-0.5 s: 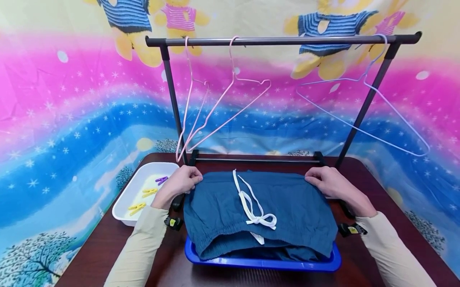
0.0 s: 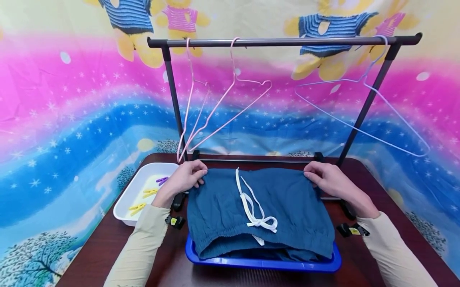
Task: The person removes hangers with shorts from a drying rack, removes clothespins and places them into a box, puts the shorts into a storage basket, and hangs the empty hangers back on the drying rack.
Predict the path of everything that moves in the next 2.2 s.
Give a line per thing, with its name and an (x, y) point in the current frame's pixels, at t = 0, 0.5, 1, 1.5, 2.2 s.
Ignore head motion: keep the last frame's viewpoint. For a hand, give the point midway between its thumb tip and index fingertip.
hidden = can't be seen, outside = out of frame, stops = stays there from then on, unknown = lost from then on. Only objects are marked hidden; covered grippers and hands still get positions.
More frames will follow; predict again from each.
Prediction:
left hand: (209, 172) (216, 175) (221, 178) (225, 191) (230, 219)
right hand: (308, 175) (302, 175) (298, 178) (302, 194) (303, 220)

